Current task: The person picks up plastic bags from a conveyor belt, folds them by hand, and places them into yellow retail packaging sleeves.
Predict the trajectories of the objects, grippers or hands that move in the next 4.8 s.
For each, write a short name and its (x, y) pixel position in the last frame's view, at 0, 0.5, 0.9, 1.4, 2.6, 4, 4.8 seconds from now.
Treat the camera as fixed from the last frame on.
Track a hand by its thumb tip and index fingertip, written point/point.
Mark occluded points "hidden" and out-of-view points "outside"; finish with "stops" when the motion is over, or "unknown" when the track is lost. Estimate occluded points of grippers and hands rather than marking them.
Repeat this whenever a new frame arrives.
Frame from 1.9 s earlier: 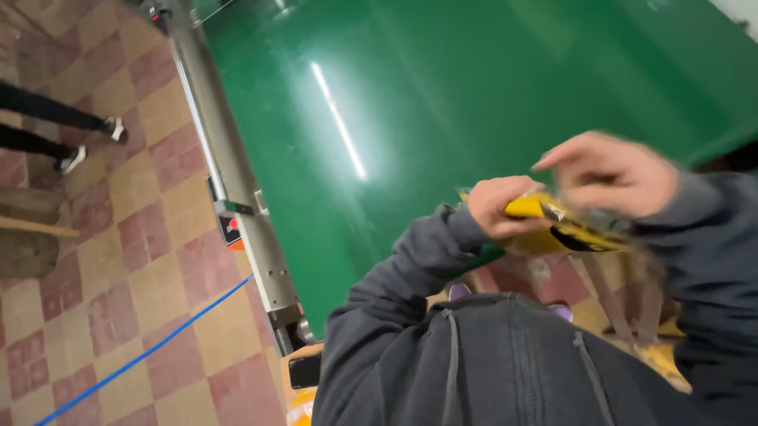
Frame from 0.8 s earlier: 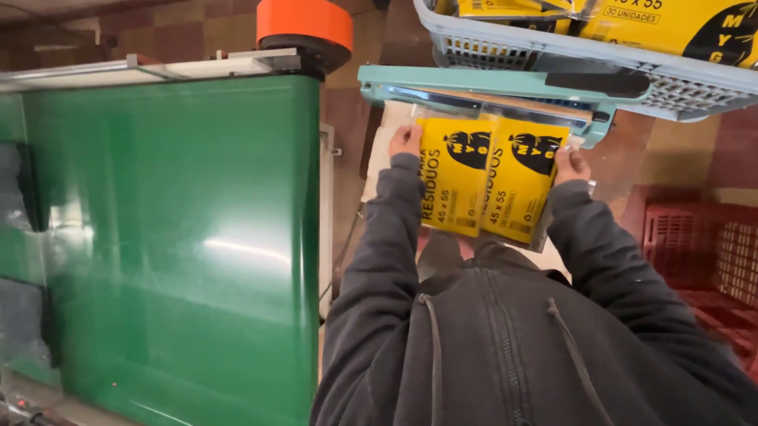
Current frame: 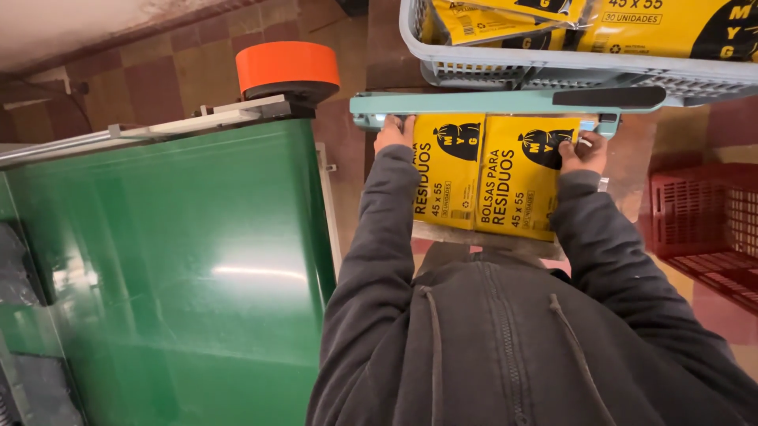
yellow pack of trash bags: (447, 169) (447, 170) (445, 169) (437, 169) (426, 168) (429, 161) (437, 163)
teal heat sealer arm: (507, 102) (507, 102) (507, 102) (507, 102) (476, 103) (467, 107) (465, 103)
left hand: (414, 116)/(401, 125) (417, 118)/(404, 123) (416, 117)/(400, 121) (465, 158)/(434, 120) (485, 146)/(466, 126) (454, 182)/(408, 165) (436, 168)/(390, 157)
right hand: (567, 141)/(582, 132) (570, 142)/(596, 126) (569, 141)/(597, 122) (487, 169)/(497, 126) (531, 107)/(530, 90) (531, 103)/(532, 90) (536, 103)/(546, 86)

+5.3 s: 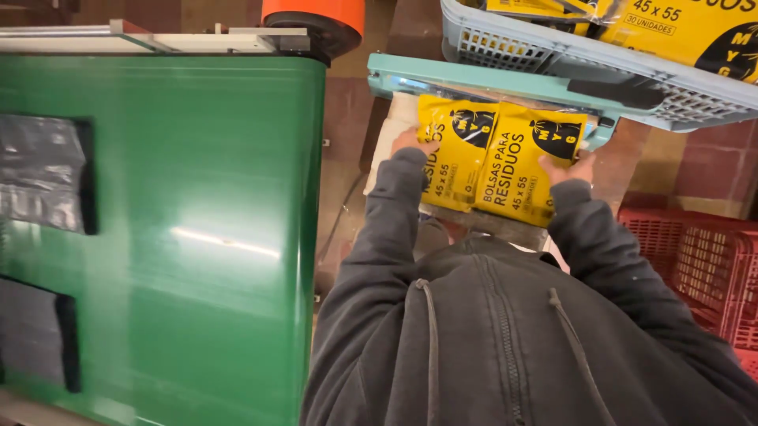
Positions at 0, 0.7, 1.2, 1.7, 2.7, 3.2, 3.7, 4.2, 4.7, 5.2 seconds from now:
yellow pack of trash bags: (454, 154) (448, 183) (579, 74) hidden hidden hidden hidden hidden hidden hidden
yellow pack of trash bags: (529, 163) (462, 184) (635, 61) hidden hidden hidden hidden hidden hidden hidden
stack of black plastic bags: (40, 173) (40, 173) (40, 173) (228, 196) (198, 207) (211, 191) (222, 207) (217, 210) (225, 223) (249, 219)
left hand: (438, 143)/(418, 128) (436, 181)/(421, 163) (404, 193)/(366, 164) (303, 260)/(283, 244) (196, 255)/(205, 252) (200, 255)/(213, 262) (214, 253)/(226, 255) (183, 239)/(162, 241) (232, 254)/(188, 261) (240, 240)/(263, 243)
right hand: (544, 153)/(574, 141) (475, 179)/(499, 135) (663, 59)/(677, 37) (442, 15)/outside (196, 116)/(200, 110) (193, 142)/(192, 111) (191, 167)/(182, 171) (205, 189)/(188, 195) (216, 198)/(187, 172) (280, 245)/(262, 240)

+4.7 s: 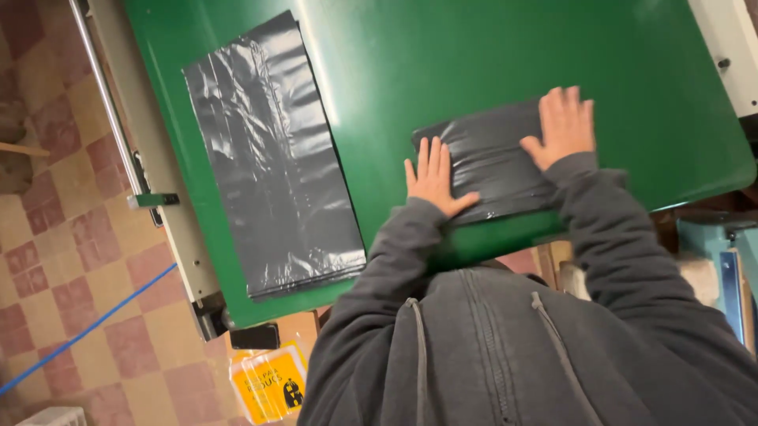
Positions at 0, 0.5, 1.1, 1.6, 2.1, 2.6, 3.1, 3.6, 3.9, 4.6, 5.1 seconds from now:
stack of black plastic bags: (495, 161) (516, 188) (535, 165) (519, 166) stops
stack of black plastic bags: (272, 159) (272, 159) (272, 159) (285, 195) (311, 189) (334, 157) (334, 154) (337, 188) (330, 191) (339, 214) (380, 193)
left hand: (475, 195)/(437, 145) (487, 190)/(490, 211) (454, 174)/(436, 166) (339, 289)/(304, 249) (277, 305)/(274, 293) (258, 194)/(256, 190) (259, 187)/(258, 192) (259, 186)/(259, 185) (277, 186)/(255, 169) (311, 283)/(313, 273) (316, 202)/(309, 205)
right hand: (527, 141)/(553, 98) (518, 249)/(515, 228) (553, 209)/(578, 202) (363, 222)/(363, 228) (398, 251)/(412, 256) (322, 98)/(320, 66) (304, 84)/(304, 62) (348, 209)/(332, 201) (287, 213)/(279, 185) (331, 280)/(310, 259) (401, 211)/(400, 218)

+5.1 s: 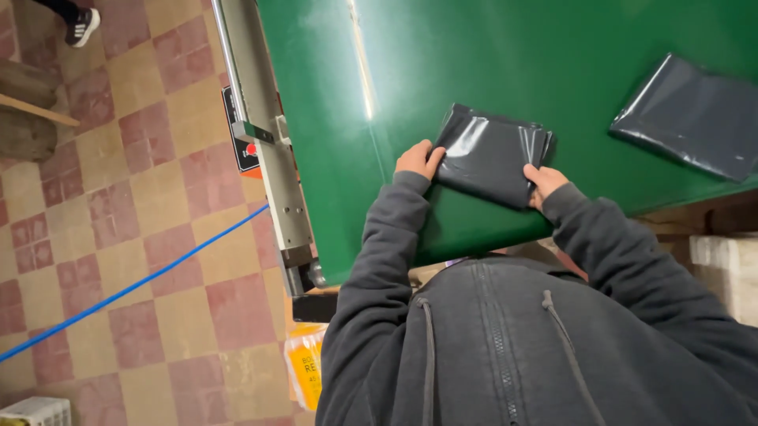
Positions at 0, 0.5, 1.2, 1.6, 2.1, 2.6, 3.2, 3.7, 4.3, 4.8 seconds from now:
stack of black plastic bags: (491, 156) (498, 163) (481, 176) (481, 185) (522, 192) (506, 214) (450, 235) (437, 221) (472, 250) hidden
yellow packaging sleeve: hidden hidden (334, 377) (364, 361) (356, 196) (378, 171) (372, 165) (369, 163) (431, 212) (382, 178)
left hand: (443, 150)/(429, 156) (470, 142)/(457, 138) (374, 376)/(360, 378) (341, 380)/(341, 378) (407, 199)/(403, 192) (436, 183)/(431, 175) (439, 185)/(433, 174) (385, 228)/(383, 236) (433, 282)/(437, 289) (368, 329)/(367, 326)
right hand: (528, 169)/(521, 179) (501, 147)/(505, 113) (482, 177)/(474, 160) (480, 178)/(480, 162) (539, 184)/(537, 170) (529, 203)/(525, 187) (455, 218)/(461, 199) (428, 167)/(431, 168) (507, 208)/(511, 214) (395, 139)/(405, 143)

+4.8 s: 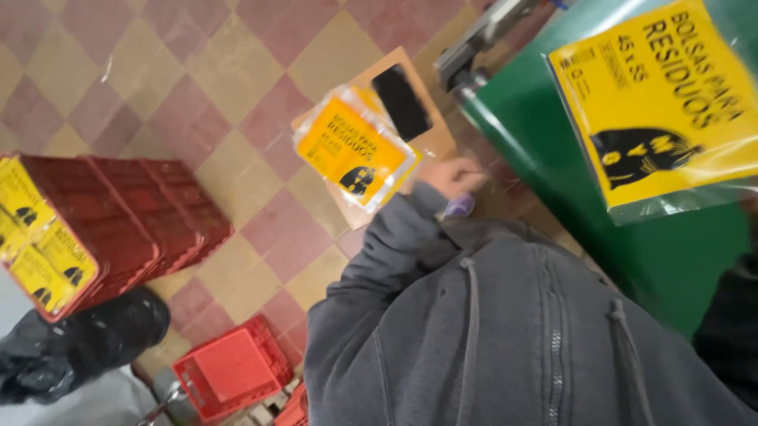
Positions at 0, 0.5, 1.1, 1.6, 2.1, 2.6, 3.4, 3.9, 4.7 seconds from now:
stack of black plastic bags: hidden hidden outside outside outside outside outside (733, 370) hidden
yellow packaging sleeve: (657, 104) (663, 135) (671, 176) stops
yellow packaging sleeve: (353, 151) (363, 145) (630, 149) outside outside outside outside outside outside
left hand: (473, 178)/(471, 174) (391, 179)/(387, 175) (612, 175)/(616, 171) outside outside outside outside/(748, 271) (661, 308)/(648, 299) (623, 196)/(611, 201)

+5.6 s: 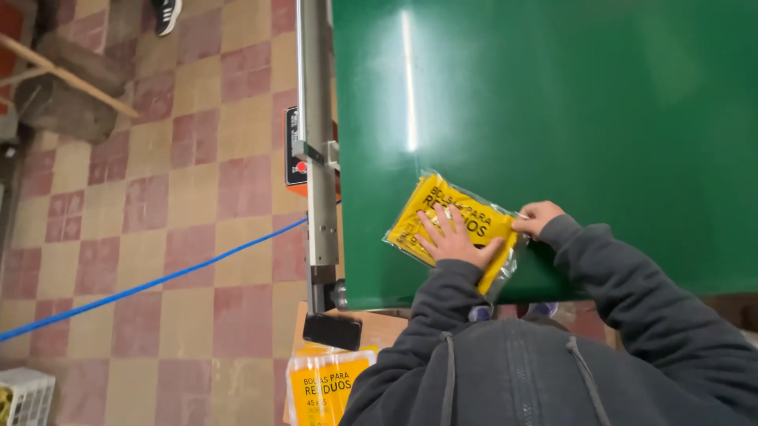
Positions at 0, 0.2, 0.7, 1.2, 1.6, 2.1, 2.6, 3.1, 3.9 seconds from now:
yellow packaging sleeve: (456, 237) (483, 235) outside outside outside outside outside outside outside
yellow packaging sleeve: (452, 227) (479, 226) outside outside outside outside outside outside outside
left hand: (502, 239)/(451, 204) (513, 240)/(475, 199) outside outside outside outside outside outside outside
right hand: (514, 223)/(522, 225) (538, 225)/(544, 220) outside outside outside outside outside outside outside

